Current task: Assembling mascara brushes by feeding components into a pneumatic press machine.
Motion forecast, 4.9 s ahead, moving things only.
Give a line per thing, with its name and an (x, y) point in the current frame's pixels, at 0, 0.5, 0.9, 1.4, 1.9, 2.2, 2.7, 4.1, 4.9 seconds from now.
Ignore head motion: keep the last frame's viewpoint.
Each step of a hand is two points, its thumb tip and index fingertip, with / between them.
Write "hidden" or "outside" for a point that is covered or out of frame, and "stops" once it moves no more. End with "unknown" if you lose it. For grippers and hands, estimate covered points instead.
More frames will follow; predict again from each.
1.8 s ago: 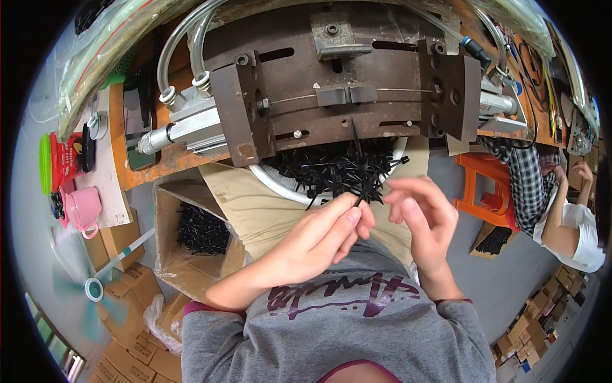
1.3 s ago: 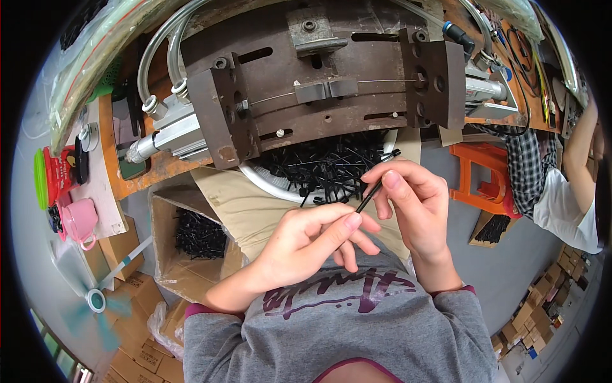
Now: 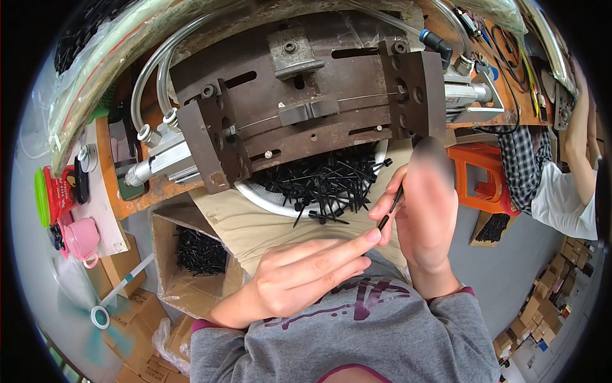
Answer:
short black mascara wand: (383, 222) (331, 207) (183, 258) (81, 203) (91, 199) stops
thin black wand tip: (399, 194) (395, 146) hidden hidden hidden hidden hidden hidden hidden
white basin of black wands: (314, 182) (314, 182) (314, 182) (314, 182) (314, 182) (314, 182) (304, 178) (327, 173) (290, 186)
left hand: (356, 273)/(361, 254) (318, 259)/(312, 244) (206, 274)/(153, 264) (88, 201)/(86, 202) (91, 229)/(92, 233) (262, 223)/(261, 214) (328, 215)/(341, 172) (248, 203)/(223, 195) (193, 29)/outside
right hand: (414, 176)/(388, 185) (426, 134)/(379, 113) unknown

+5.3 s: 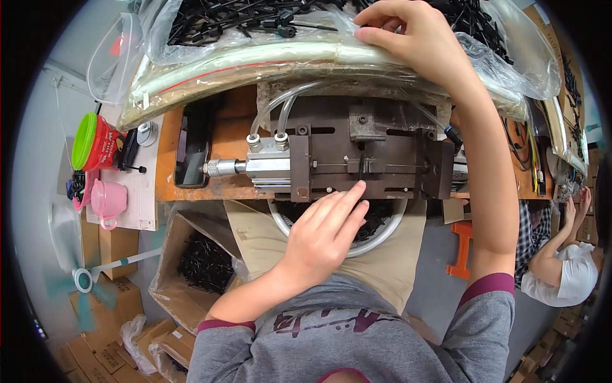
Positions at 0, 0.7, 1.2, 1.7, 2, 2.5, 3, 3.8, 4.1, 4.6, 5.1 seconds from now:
black mascara wand: (362, 167) (367, 160) (368, 176) (365, 235) hidden hidden hidden hidden hidden hidden hidden
black mascara wand: hidden (393, 78) (389, 180) (367, 160) (366, 160) (359, 164) hidden hidden hidden hidden hidden
left hand: (361, 225)/(364, 206) (362, 215)/(364, 199) (359, 235)/(364, 216) (360, 268)/(360, 249) (361, 266)/(360, 253) (363, 269)/(364, 259) (361, 277)/(363, 267) (364, 279)/(366, 269) (364, 280)/(366, 270) (370, 269)/(378, 256) (381, 242)/(394, 223)
right hand: (367, 33)/(369, 22) (395, 130)/(398, 102) (390, 226)/(394, 209) (375, 217)/(373, 202) (372, 216)/(371, 203) (384, 153)/(396, 131) (367, 13)/(394, 9) (414, 37)/(402, 22) outside/(422, 0) (372, 22)/(390, 23) (399, 11)/(398, 2)

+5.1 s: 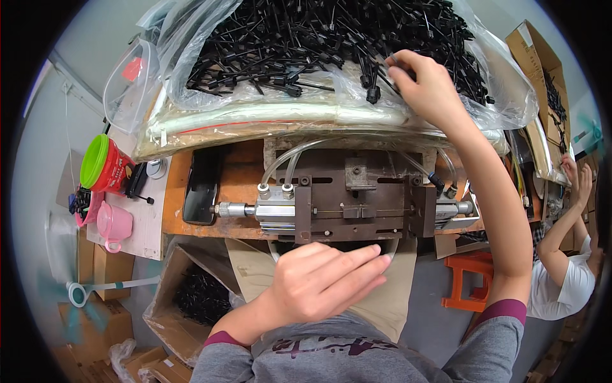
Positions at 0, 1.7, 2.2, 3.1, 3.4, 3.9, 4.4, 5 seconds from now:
black mascara wand: hidden (377, 209) (360, 209) (363, 211) (354, 288) (316, 274) (332, 275) (319, 269)
black mascara wand: hidden (389, 215) (445, 230) (418, 217) (376, 234) (365, 218) (373, 246) hidden
left hand: (372, 276)/(383, 259) (364, 257)/(371, 234) (356, 255)/(358, 240) (355, 267)/(358, 251) (350, 305)/(356, 292) (318, 294)/(319, 277) (336, 265)/(335, 257) (337, 265)/(340, 267)
right hand: (391, 68)/(391, 58) (384, 229)/(363, 210) (451, 230)/(426, 232) (412, 261)/(417, 223) (370, 266)/(372, 246) (366, 250)/(364, 236) (364, 285)/(370, 263) (362, 266)/(368, 253)

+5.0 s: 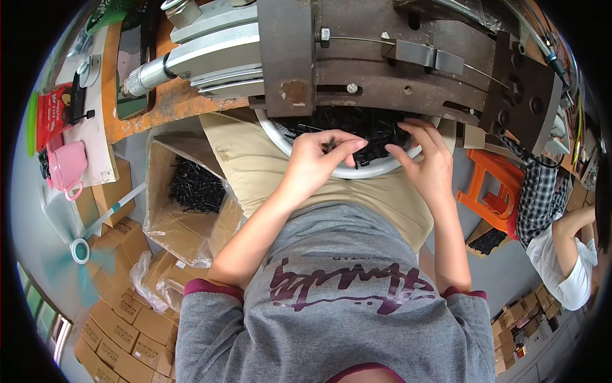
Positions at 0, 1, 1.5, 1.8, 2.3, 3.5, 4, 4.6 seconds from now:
black mascara wand: (330, 146) (306, 177) hidden hidden hidden hidden (312, 312) (327, 288)
black mascara wand: hidden (350, 173) (354, 161) (312, 164) (250, 216) hidden (338, 206) (390, 176)
left hand: (357, 142)/(361, 144) (362, 187)/(374, 174) (363, 197)/(361, 180) (330, 207)/(319, 179) (276, 260)/(243, 246) (287, 294)/(258, 301) (318, 275)/(318, 269) (350, 241)/(358, 227)
right hand: (393, 145)/(402, 129) (368, 206)/(384, 196) (375, 148)/(368, 144) (323, 133)/(316, 135) (199, 133)/(211, 141) (201, 145)/(196, 87) (368, 155)/(331, 165) (422, 135)/(387, 142)

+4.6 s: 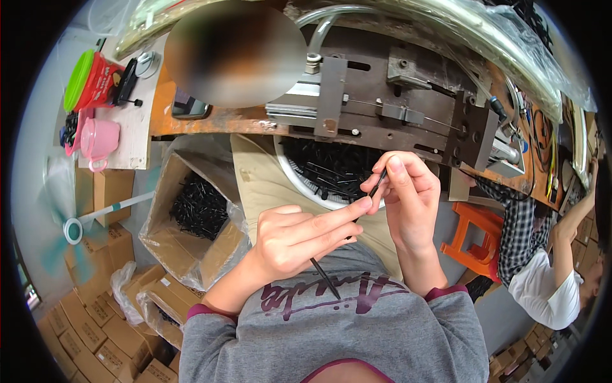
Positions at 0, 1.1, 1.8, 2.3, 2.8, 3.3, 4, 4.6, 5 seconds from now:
black mascara wand: (324, 277) (343, 242) (358, 199) hidden hidden hidden hidden hidden hidden
black mascara wand: (375, 189) (407, 188) (428, 202) (406, 143) (413, 115) (401, 108) (404, 107) hidden hidden
bunch of black mascara wands: hidden hidden hidden hidden outside outside hidden (516, 129) (509, 153)
black mascara wand: hidden hidden hidden hidden hidden hidden hidden (412, 155) (402, 109)
left hand: (344, 242)/(352, 226) (380, 241)/(387, 198) (367, 212)/(374, 192) (388, 210)/(409, 178) (395, 175)/(400, 158) (390, 172)/(392, 156) (394, 172)/(397, 151) (391, 209)/(400, 185) (387, 168)/(394, 152)
right hand: (395, 160)/(374, 166) (441, 168)/(426, 162) (467, 180)/(449, 176) (497, 73)/(491, 53) outside unknown

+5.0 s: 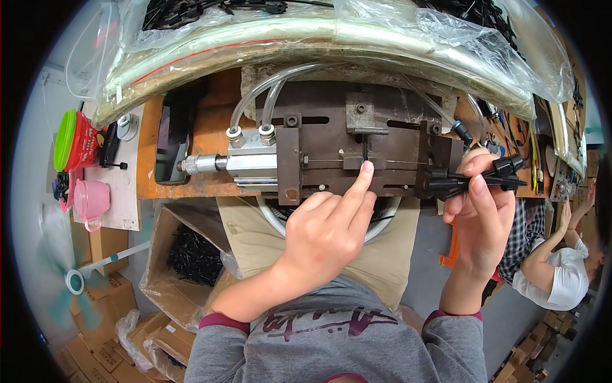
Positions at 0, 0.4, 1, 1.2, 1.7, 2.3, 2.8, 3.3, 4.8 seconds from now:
bunch of black mascara wands: (475, 180) (445, 196) (471, 206) (477, 218) (454, 235) (402, 232) (432, 233) (435, 240) hidden
black mascara wand: hidden (396, 213) (366, 160) (365, 155) (365, 153) (321, 233) (361, 264) (380, 253) (333, 279)
black mascara wand: hidden hidden hidden hidden hidden hidden (363, 165) (364, 155) (356, 230)
left hand: (359, 213)/(363, 198) (374, 226)/(385, 202) (356, 223)/(363, 204) (358, 216)/(364, 198) (356, 215)/(363, 199) (366, 256)/(363, 220) (352, 229)/(361, 211) (355, 218)/(360, 199) (362, 278)/(356, 232)
right hand: (474, 180)/(467, 167) (445, 199)/(434, 193) (454, 205)/(452, 189) (452, 206)/(455, 189) (430, 213)/(443, 200) (391, 239)/(395, 211) (414, 219)/(423, 196) (415, 221)/(425, 201) (379, 224)/(384, 209)

